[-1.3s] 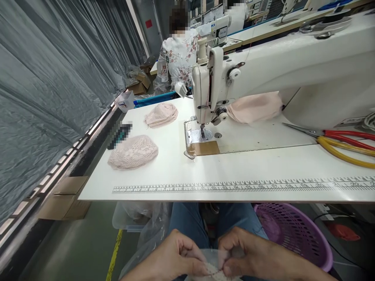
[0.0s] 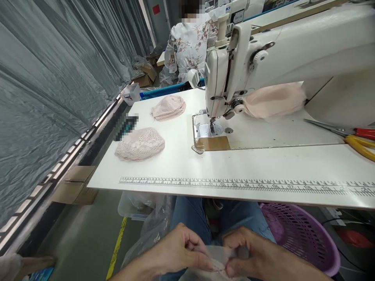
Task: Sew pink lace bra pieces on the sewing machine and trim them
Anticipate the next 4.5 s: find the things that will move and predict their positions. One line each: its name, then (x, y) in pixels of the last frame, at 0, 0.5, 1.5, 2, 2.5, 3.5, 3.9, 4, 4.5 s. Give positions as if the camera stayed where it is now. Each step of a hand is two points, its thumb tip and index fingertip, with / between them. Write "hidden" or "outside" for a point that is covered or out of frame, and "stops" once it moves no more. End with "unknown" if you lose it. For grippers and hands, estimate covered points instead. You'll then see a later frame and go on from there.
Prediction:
pink lace and mesh bra cup: (217, 265) (218, 260) (215, 259) (213, 257) (215, 257) (208, 224) (205, 234) (205, 238) (211, 242)
left hand: (223, 268)/(216, 268) (214, 271)/(207, 261) (209, 255)/(207, 259) (209, 254)/(207, 254) (208, 253)/(206, 256) (200, 226)/(208, 228) (196, 244)/(197, 224) (189, 233)/(194, 234) (204, 252)/(201, 249)
right hand: (221, 273)/(229, 272) (230, 270)/(238, 270) (213, 260)/(227, 264) (211, 247)/(227, 260) (211, 240)/(225, 259) unknown

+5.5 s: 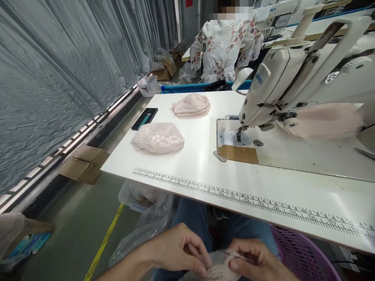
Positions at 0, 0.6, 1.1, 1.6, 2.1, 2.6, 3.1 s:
left hand: outside/(213, 273) outside/(213, 275) outside/(212, 277) outside/(215, 280) outside/(212, 280) outside/(201, 276) outside
right hand: (227, 261)/(231, 272) (226, 264)/(231, 271) (224, 262)/(227, 270) (220, 263)/(226, 274) (225, 274)/(234, 278) (221, 270)/(230, 280) (224, 278)/outside

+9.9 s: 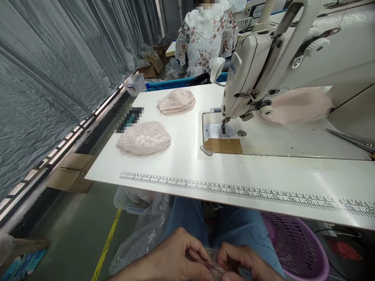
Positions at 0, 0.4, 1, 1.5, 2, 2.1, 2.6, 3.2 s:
left hand: outside/(215, 276) outside/(213, 280) outside outside/(194, 280) outside outside outside outside

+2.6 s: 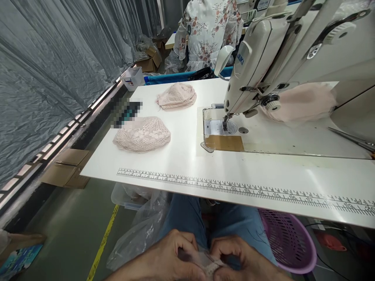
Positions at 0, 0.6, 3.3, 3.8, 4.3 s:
pink lace and mesh bra cup: (209, 265) (208, 267) (213, 258) (211, 259) (212, 262)
left hand: outside/(204, 279) outside (198, 266)/(206, 269) outside/(207, 277) outside/(214, 276)
right hand: (215, 276)/(215, 266) (212, 277)/(218, 274) unknown

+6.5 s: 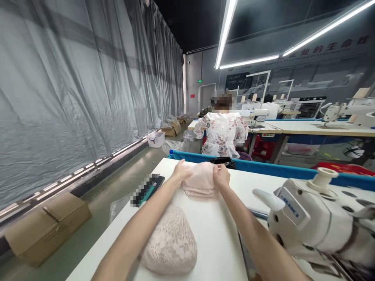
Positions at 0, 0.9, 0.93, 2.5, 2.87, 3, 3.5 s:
pink lace bra piece: hidden (160, 229) (159, 231) (163, 232) outside outside hidden
pink lace bra piece: hidden hidden hidden (167, 270) outside outside outside
right hand: (212, 164)/(215, 163) (193, 230)/(196, 244) (194, 234)/(198, 250) (183, 234)/(187, 251) outside unknown

